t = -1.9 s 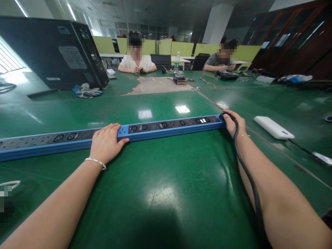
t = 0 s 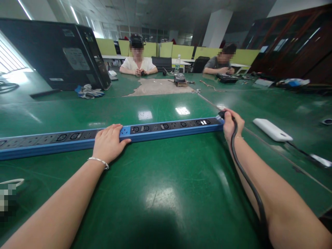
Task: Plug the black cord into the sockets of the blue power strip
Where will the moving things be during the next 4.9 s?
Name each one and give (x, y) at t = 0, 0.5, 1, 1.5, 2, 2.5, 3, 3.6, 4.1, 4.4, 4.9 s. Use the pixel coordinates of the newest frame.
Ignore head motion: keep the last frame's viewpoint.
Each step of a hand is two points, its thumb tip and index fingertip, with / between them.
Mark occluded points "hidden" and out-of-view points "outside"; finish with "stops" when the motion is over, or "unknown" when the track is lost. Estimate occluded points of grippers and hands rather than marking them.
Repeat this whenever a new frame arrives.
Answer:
black power cord with plug: (223, 114) (193, 120) (192, 122) (181, 120) (156, 123) (156, 127) (156, 126) (126, 123) (126, 129) (126, 128) (115, 119)
left hand: (128, 138)/(122, 126) (129, 138)/(123, 126) (129, 138)/(122, 126) (129, 138)/(123, 126) (129, 138)/(124, 126) (130, 139)/(124, 126) (130, 138)/(124, 126) (127, 133)/(121, 122) (123, 130)/(125, 118) (126, 128)/(130, 122) (117, 123)/(118, 116)
right hand: (225, 113)/(220, 110) (193, 117)/(190, 115) (192, 122)/(188, 118) (183, 117)/(179, 114) (155, 119)/(152, 116) (154, 127)/(152, 120) (157, 123)/(154, 117) (123, 120)/(122, 118) (122, 130)/(123, 120) (143, 135)/(144, 120) (145, 135)/(148, 121)

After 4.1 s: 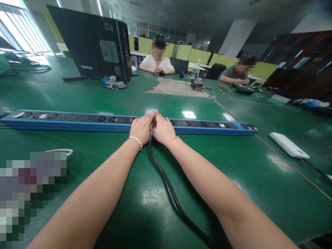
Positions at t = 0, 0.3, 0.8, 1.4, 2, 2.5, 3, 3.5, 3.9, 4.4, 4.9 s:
black power cord with plug: (154, 122) (155, 121) (148, 111) (121, 114) (121, 120) (122, 107) (152, 119) (154, 120) (152, 122) (151, 120) (185, 118)
left hand: (152, 123)/(155, 112) (156, 121)/(158, 116) (150, 115)/(150, 109) (122, 117)/(123, 109) (124, 121)/(125, 115) (125, 111)/(122, 102) (153, 121)/(154, 114) (156, 122)/(157, 116) (154, 124)/(156, 116) (150, 126)/(149, 118) (155, 130)/(150, 118)
right hand: (152, 123)/(152, 114) (167, 130)/(170, 117) (168, 130)/(172, 118) (169, 130)/(172, 118) unknown

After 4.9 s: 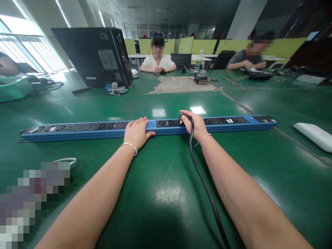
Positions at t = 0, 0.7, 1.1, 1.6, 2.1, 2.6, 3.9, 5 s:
black power cord with plug: (185, 117) (180, 119) (181, 123) (209, 112) (220, 119) (247, 115) (246, 115) (245, 115)
right hand: (183, 117)/(180, 112) (178, 118)/(175, 112) (179, 122)/(176, 116) (208, 113)/(208, 104) (217, 119)/(215, 114) (250, 115)/(248, 109) (248, 116)/(244, 114) (247, 116)/(243, 113)

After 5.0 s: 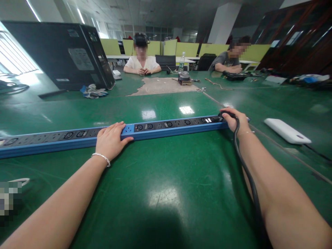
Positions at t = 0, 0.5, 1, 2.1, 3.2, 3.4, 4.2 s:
black power cord with plug: (222, 114) (221, 116) (243, 107) (228, 116) (222, 115) (222, 117) (200, 115)
right hand: (223, 115)/(220, 112) (221, 117)/(218, 113) (244, 109)/(242, 105) (229, 117)/(230, 113) (223, 116)/(223, 112) (222, 117)/(222, 113) (203, 114)/(201, 110)

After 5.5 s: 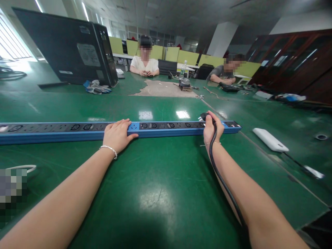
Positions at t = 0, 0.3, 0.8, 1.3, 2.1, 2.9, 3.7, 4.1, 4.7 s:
black power cord with plug: (205, 116) (174, 121) (164, 122) (162, 126) (151, 118) (135, 126) (108, 115) (97, 123) (96, 126)
left hand: (136, 134)/(132, 122) (136, 134)/(132, 123) (137, 134)/(132, 123) (137, 134)/(132, 123) (136, 135)/(128, 119) (132, 129)/(136, 117) (110, 117)/(110, 109) (99, 125)/(101, 118) (100, 127)/(99, 120)
right hand: (204, 118)/(202, 114) (176, 120)/(174, 116) (164, 120)/(162, 116) (161, 123)/(158, 119) (152, 117)/(150, 110) (136, 128)/(134, 118) (148, 136)/(143, 124) stops

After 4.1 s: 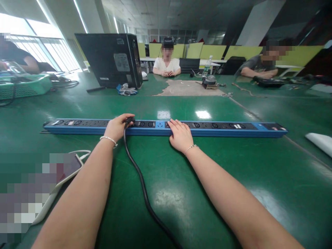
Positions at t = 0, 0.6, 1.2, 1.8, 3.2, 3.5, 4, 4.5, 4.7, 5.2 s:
black power cord with plug: (130, 120) (130, 123) (159, 122) (158, 127) (186, 124) (190, 124) (204, 111) (227, 122) (225, 123) (242, 116)
left hand: (132, 122)/(133, 116) (133, 124)/(132, 118) (162, 124)/(162, 118) (157, 128)/(159, 118) (162, 131)/(157, 120) stops
right hand: (172, 135)/(168, 123) (172, 134)/(169, 122) (172, 135)/(169, 122) (159, 129)/(158, 115) (185, 124)/(181, 118) (186, 124)/(183, 118) (204, 114)/(202, 108) (227, 123)/(225, 118) (225, 124)/(223, 119) (247, 118)/(246, 113)

